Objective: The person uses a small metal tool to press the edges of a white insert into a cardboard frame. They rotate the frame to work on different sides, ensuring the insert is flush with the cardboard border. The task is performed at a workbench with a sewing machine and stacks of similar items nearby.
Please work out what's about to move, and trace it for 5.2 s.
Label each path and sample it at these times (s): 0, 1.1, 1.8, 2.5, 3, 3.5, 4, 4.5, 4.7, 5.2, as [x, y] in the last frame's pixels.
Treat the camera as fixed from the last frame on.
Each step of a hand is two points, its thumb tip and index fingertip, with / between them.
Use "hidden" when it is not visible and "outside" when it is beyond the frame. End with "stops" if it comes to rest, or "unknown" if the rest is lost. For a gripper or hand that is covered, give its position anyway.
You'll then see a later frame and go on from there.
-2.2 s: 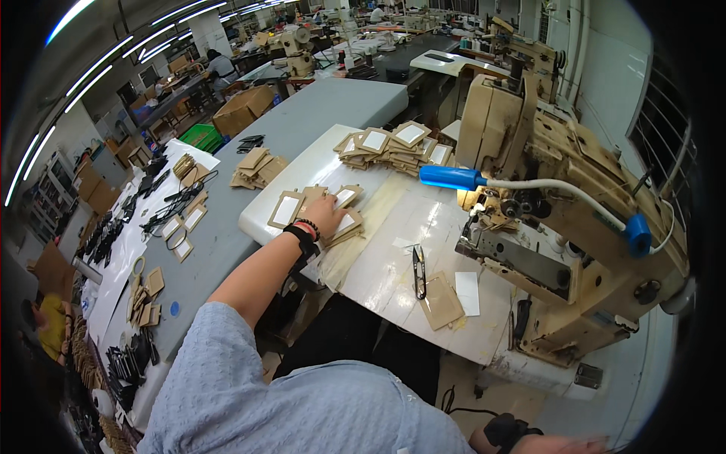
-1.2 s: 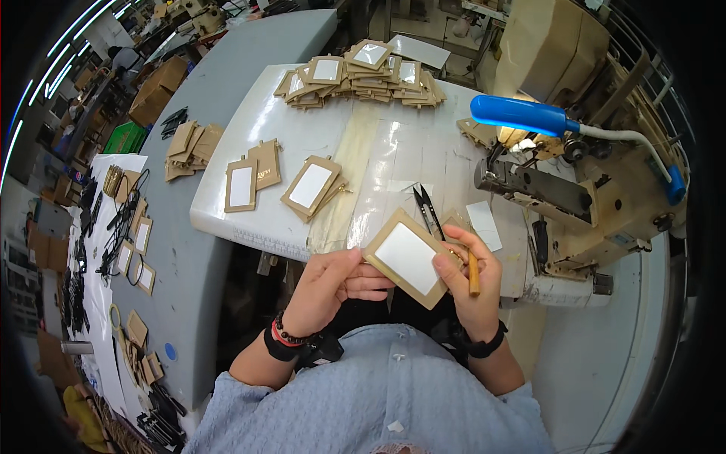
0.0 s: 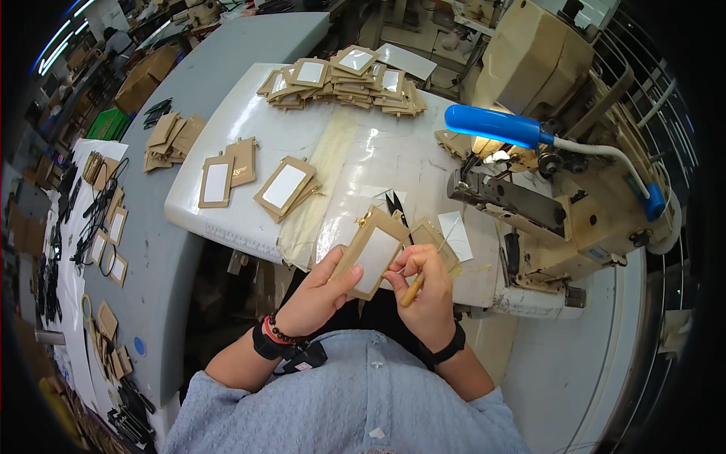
tan card holder frame with white insert: [371, 254] [354, 263] [345, 269] [351, 278] [346, 277] [347, 271] [352, 276] [349, 276] [347, 277] [342, 275]
metal awl with wooden handle: [415, 284] [471, 274] [456, 280] [436, 291] [430, 289] [428, 281] [428, 281] [430, 300] [421, 299] [464, 288]
left hand: [357, 266]/[369, 251] [362, 282]/[364, 248] [360, 288]/[357, 250] [360, 286]/[355, 254] [357, 285]/[351, 254] [359, 275]/[351, 244] [362, 277]/[360, 248] [360, 283]/[357, 250] [358, 284]/[354, 252] [354, 283]/[350, 252]
right hand: [388, 271]/[411, 271] [464, 271]/[474, 263] [458, 274]/[443, 271] [434, 283]/[418, 286] [428, 281]/[414, 284] [428, 273]/[412, 277] [431, 274]/[414, 278] [431, 311]/[407, 301] [466, 299]/[413, 298] [503, 276]/[457, 274]

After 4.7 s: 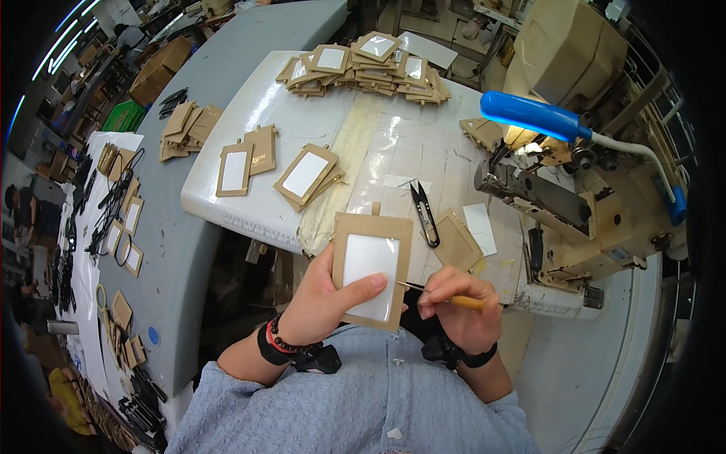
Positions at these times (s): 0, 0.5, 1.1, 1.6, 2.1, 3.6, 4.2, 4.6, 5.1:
metal awl with wooden handle: [447, 296] [489, 285] [423, 286] [405, 279] [404, 282] [411, 288] [408, 287] hidden hidden
right hand: [492, 297]/[438, 295] [529, 273]/[484, 270] [434, 290]/[414, 265] [424, 291]/[409, 268] [428, 292]/[412, 272] [411, 292]/[418, 285] [412, 292]/[417, 286] [409, 293]/[416, 290] [402, 300]/[413, 298]

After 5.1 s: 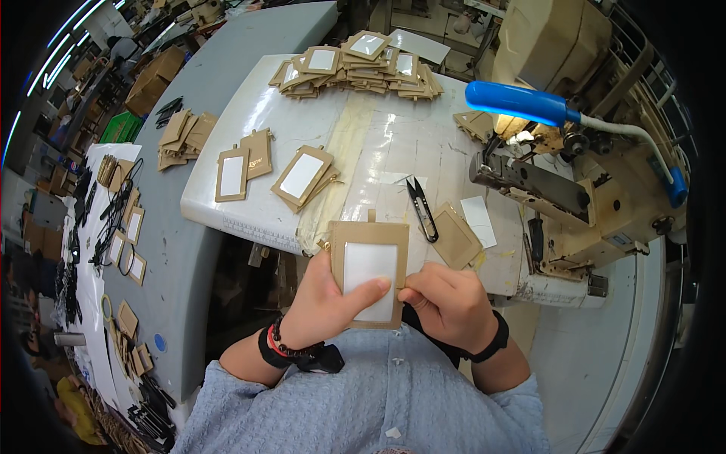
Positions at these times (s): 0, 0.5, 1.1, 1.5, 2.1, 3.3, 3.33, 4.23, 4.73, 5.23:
right hand: [400, 295]/[411, 293] [400, 303]/[418, 302] [409, 291]/[422, 290] [419, 294]/[417, 286] [423, 294]/[416, 289] [399, 308]/[421, 304] [400, 308]/[421, 304] [415, 294]/[419, 289] [406, 293]/[419, 296] [396, 296]/[413, 294]

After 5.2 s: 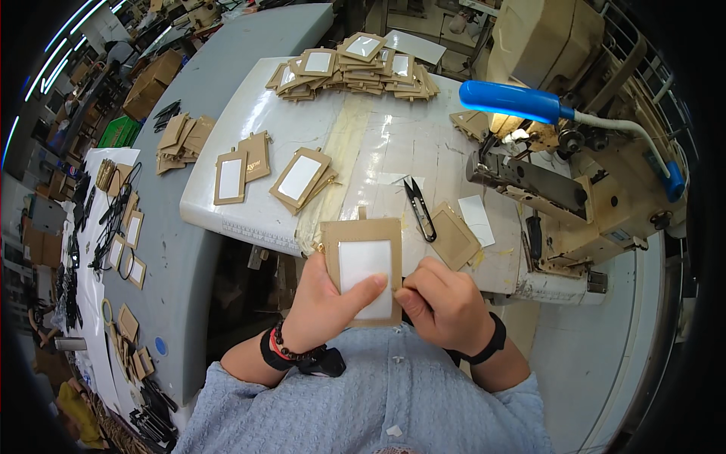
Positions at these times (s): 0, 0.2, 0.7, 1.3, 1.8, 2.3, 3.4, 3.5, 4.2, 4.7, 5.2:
tan card holder frame with white insert: [363, 272] [364, 276] [369, 282] [372, 274] [401, 277] [391, 244] [397, 261] [401, 264] [402, 274] [399, 274] [392, 270]
metal awl with wooden handle: hidden hidden hidden hidden hidden [455, 279] [495, 278] [502, 278] [454, 290] [442, 284] [431, 288]
left hand: [381, 279]/[376, 249] [382, 281]/[376, 251] [384, 286]/[378, 258] [385, 275]/[388, 245] [375, 254]/[396, 251] [384, 263]/[393, 242] [388, 276]/[400, 254] [389, 277]/[401, 256] [381, 276]/[396, 254] [382, 280]/[397, 262] [371, 273]/[389, 259]
right hand: [395, 296]/[412, 293] [391, 306]/[412, 299] [394, 310]/[415, 306] [410, 290]/[417, 284] [426, 258]/[428, 230] [469, 241]/[456, 232] [510, 273]/[491, 247] [516, 279]/[498, 248] [439, 288]/[424, 286] [427, 281]/[411, 281] [413, 290]/[400, 279]

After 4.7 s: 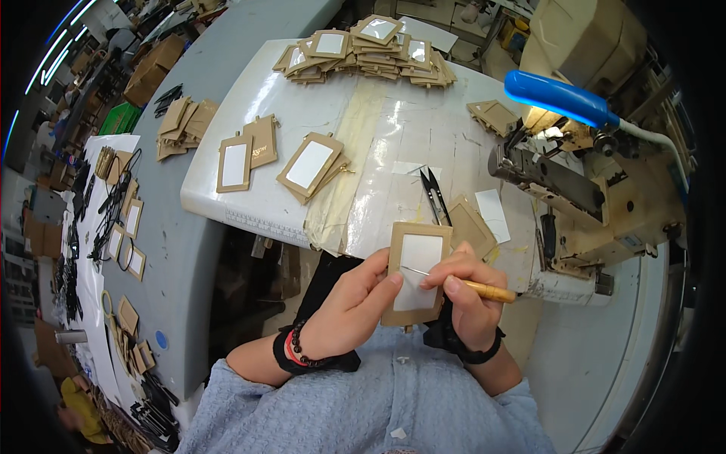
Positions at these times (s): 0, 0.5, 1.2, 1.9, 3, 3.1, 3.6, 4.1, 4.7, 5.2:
metal awl with wooden handle: [463, 285] [452, 289] [451, 294] [445, 306] [422, 320] [420, 321] [418, 323] [459, 301] [455, 297] [442, 312]
left hand: [400, 278]/[415, 259] [389, 271]/[407, 255] [386, 271]/[404, 258] [386, 267]/[406, 255] [388, 263]/[405, 250] [387, 264]/[404, 251] [390, 260]/[404, 242] [389, 270]/[404, 253] [380, 273]/[402, 254] [375, 269]/[400, 256]
right hand: [447, 282]/[431, 281] [433, 290]/[420, 279] [436, 294]/[421, 287] [429, 300]/[418, 292] [413, 305]/[405, 292] [410, 305]/[403, 290] [407, 306]/[400, 293] [439, 293]/[426, 284] [436, 295]/[423, 288] [425, 305]/[415, 298]

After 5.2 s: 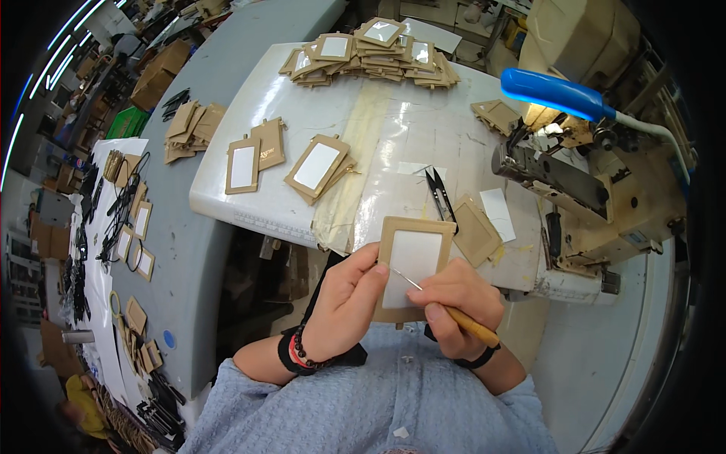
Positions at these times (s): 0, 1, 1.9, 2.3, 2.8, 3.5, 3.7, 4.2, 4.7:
metal awl with wooden handle: [446, 309] [448, 309] [440, 317] [438, 316] [434, 317] [418, 326] [417, 325] [425, 319] [433, 319]
left hand: [381, 267]/[405, 254] [379, 267]/[403, 254] [381, 273]/[403, 253] [380, 273]/[400, 252] [382, 276]/[400, 254] [390, 279]/[401, 249] [390, 281]/[404, 256] [384, 278]/[402, 248] [382, 272]/[407, 259]
right hand: [430, 302]/[419, 294] [430, 301]/[420, 293] [424, 307]/[412, 300] [420, 307]/[409, 298] [418, 307]/[409, 298] [403, 315]/[402, 295] [401, 317]/[399, 297] [405, 304]/[400, 300] [414, 315]/[406, 310]

